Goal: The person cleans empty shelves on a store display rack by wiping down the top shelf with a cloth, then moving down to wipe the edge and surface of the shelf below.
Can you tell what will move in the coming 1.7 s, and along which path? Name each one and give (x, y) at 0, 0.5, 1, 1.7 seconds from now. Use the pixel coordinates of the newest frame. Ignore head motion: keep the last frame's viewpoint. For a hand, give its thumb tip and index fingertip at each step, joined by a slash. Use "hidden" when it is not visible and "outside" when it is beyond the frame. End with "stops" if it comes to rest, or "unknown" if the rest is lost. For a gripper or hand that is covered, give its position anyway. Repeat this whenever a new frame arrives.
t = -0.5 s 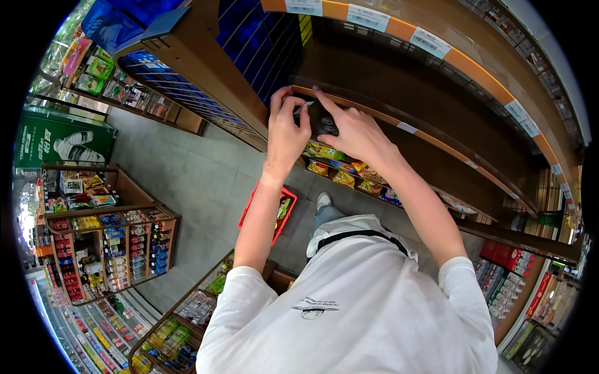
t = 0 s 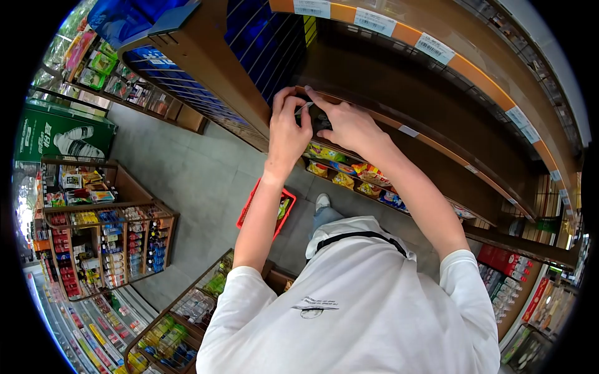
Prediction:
small white price label: (303, 108) (313, 98) (325, 88) (325, 93)
left hand: (306, 107)/(303, 103) (303, 105)/(302, 101) (314, 85)/(321, 80) (315, 90)/(323, 85)
right hand: (322, 135)/(309, 88) (312, 136)/(303, 89) (307, 141)/(309, 101) (308, 142)/(309, 104)

